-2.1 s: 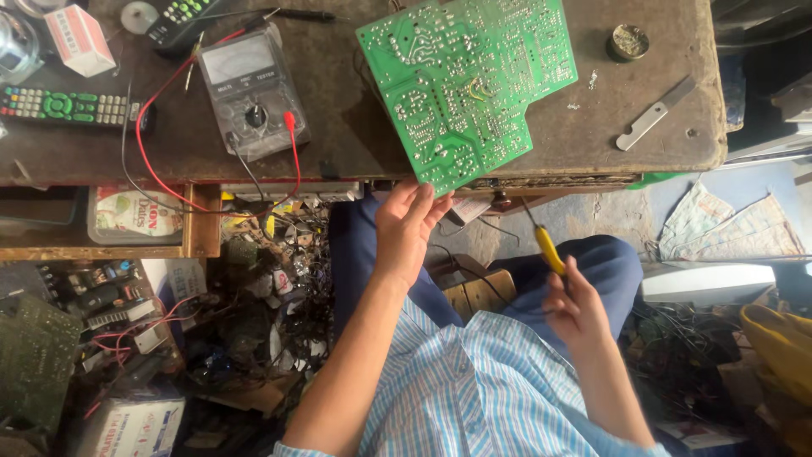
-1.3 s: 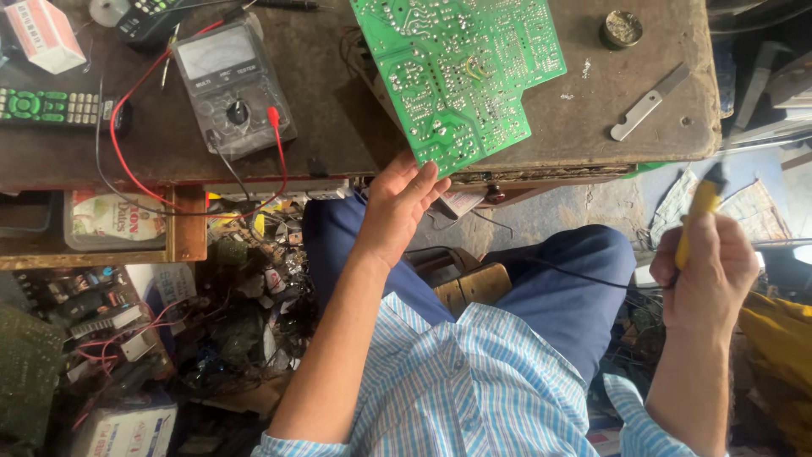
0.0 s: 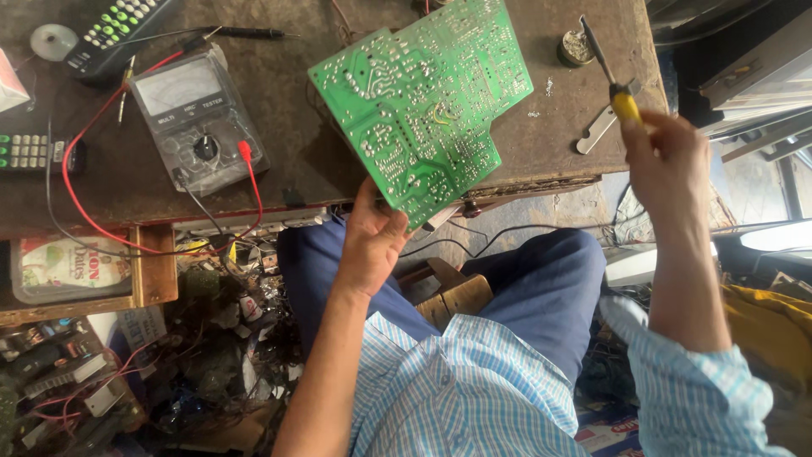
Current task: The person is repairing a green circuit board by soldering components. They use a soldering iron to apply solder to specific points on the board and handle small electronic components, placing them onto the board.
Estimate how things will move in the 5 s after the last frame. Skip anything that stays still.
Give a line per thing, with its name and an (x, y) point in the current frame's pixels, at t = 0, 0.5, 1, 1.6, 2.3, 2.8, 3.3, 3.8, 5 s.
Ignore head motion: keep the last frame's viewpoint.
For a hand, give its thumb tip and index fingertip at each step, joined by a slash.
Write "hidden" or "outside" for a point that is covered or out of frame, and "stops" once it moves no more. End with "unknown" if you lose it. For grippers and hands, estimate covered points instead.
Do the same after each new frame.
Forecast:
green circuit board: (424, 112) (429, 107) (440, 113) (437, 114) (434, 115) (432, 116) (437, 116) stops
yellow-handled soldering iron: (620, 96) (578, 223) (541, 254) (530, 254) stops
left hand: (404, 213)/(389, 164) (416, 208)/(401, 168) (424, 212)/(407, 170) (421, 213)/(406, 170) unknown
right hand: (631, 121)/(637, 112) (595, 257)/(601, 237) (565, 283)/(571, 261) (555, 282)/(558, 260) (547, 280)/(550, 257) (551, 280)/(552, 257) stops

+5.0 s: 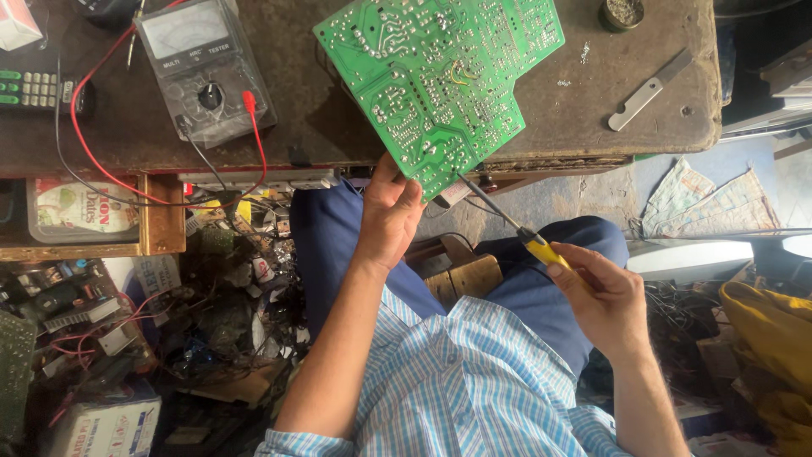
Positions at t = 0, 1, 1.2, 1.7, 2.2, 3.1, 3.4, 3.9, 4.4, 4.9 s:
yellow-handled soldering iron: (529, 239) (508, 248) stops
left hand: (417, 184)/(414, 141) (414, 183)/(413, 138) (416, 185)/(408, 150) (409, 184)/(422, 171) (404, 188)/(424, 172) (400, 186)/(421, 169) (401, 187)/(421, 166) (402, 190)/(426, 166) (401, 191)/(424, 166) (396, 189)/(425, 164)
right hand: (553, 271)/(557, 247) (533, 275)/(525, 255) (535, 274)/(527, 255) (537, 273)/(530, 255) (535, 279)/(527, 260) (540, 283)/(536, 262) stops

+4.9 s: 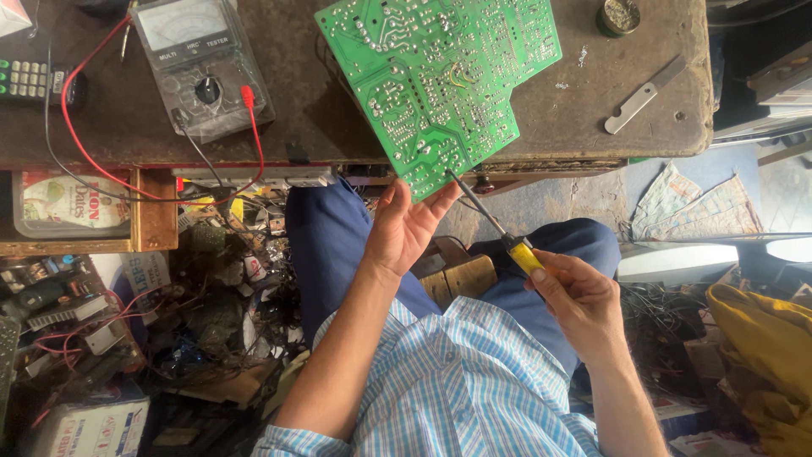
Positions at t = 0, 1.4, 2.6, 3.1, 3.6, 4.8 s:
yellow-handled soldering iron: (511, 245) (523, 243) (517, 242) (521, 238) (520, 239) (601, 199)
right hand: (537, 273)/(534, 256) (550, 277)/(555, 254) (545, 275)/(552, 251) (548, 273)/(554, 249) (545, 273)/(551, 249) (630, 229)/(644, 210)

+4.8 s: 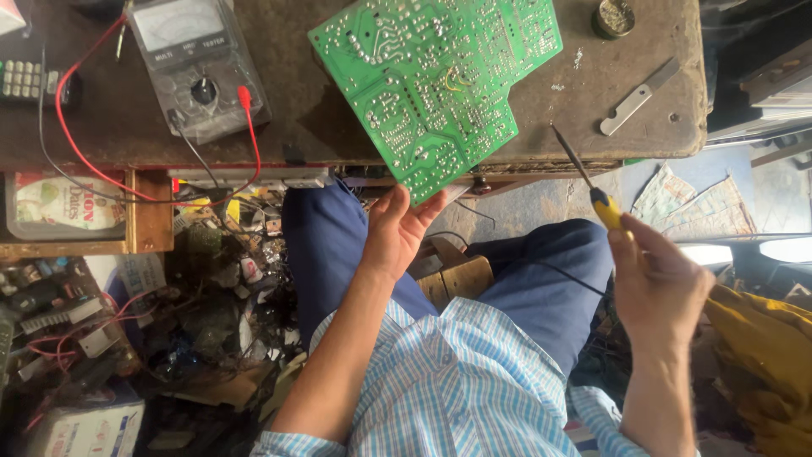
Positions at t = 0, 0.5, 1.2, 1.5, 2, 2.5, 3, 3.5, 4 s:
yellow-handled soldering iron: (601, 202) (533, 238) (521, 239) (521, 241) (521, 242) (522, 243) (535, 244) (678, 260) (542, 228)
small black electronic component: hidden hidden hidden hidden hidden hidden hidden (407, 212) (427, 229)
right hand: (629, 231)/(643, 213) (557, 270)/(565, 247) (545, 272)/(554, 249) (544, 273)/(551, 250) (543, 273)/(550, 250) (546, 275)/(555, 250) (555, 275)/(565, 251) (654, 290)/(666, 273) (542, 254)/(544, 230)

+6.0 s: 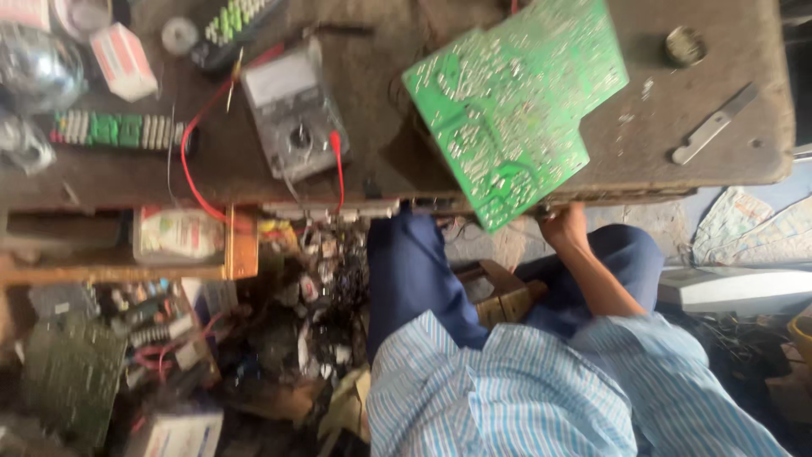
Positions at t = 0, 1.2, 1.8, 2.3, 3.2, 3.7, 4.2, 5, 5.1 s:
small black electronic component: hidden (620, 353) (631, 298) (636, 271) hidden hidden (602, 253) (594, 221) (596, 218)
flat metal scraper blade: (714, 123) (714, 123) (714, 123) (714, 123) (687, 274) (669, 311) (640, 279) (626, 208) (618, 223)
wooden drawer full of wires and parts: (548, 206) (548, 206) (548, 206) (548, 206) (556, 217) (567, 234) (594, 246) stops
left hand: outside (624, 370)/(631, 350) (635, 307)/(638, 283) (651, 281)/(637, 243) (530, 258)/(516, 206) (537, 318)/(521, 249) (609, 261)/(605, 241) (600, 227)/(595, 206) (601, 225)/(595, 205)
right hand: (522, 198)/(541, 189) (622, 363)/(614, 341) (633, 312)/(630, 293) (713, 211)/(769, 149) (775, 326)/(767, 317) (661, 351)/(664, 303) (667, 297)/(666, 273) (668, 229)/(675, 213) (661, 230)/(666, 217)

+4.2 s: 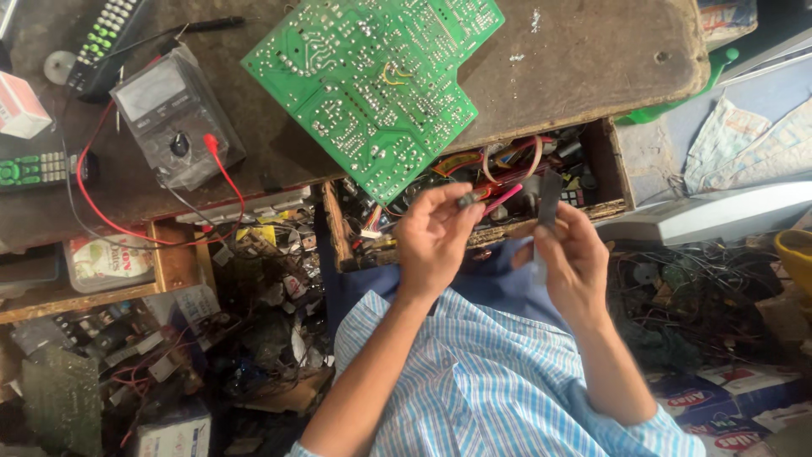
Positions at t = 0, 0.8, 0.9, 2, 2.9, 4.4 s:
small black electronic component: (467, 201) (470, 168) (471, 165) (479, 167) (482, 169) (488, 174)
flat metal scraper blade: (547, 218) (522, 148) (516, 166) (508, 172) (508, 176) (509, 179)
left hand: (474, 208)/(468, 188) (476, 174)/(470, 152) (475, 171)/(470, 151) (481, 173)/(478, 158) stops
right hand: (542, 233)/(540, 209) (531, 164)/(533, 145) (524, 166)/(524, 152) (513, 172)/(518, 163) (514, 175)/(517, 165) (512, 179)/(516, 173)

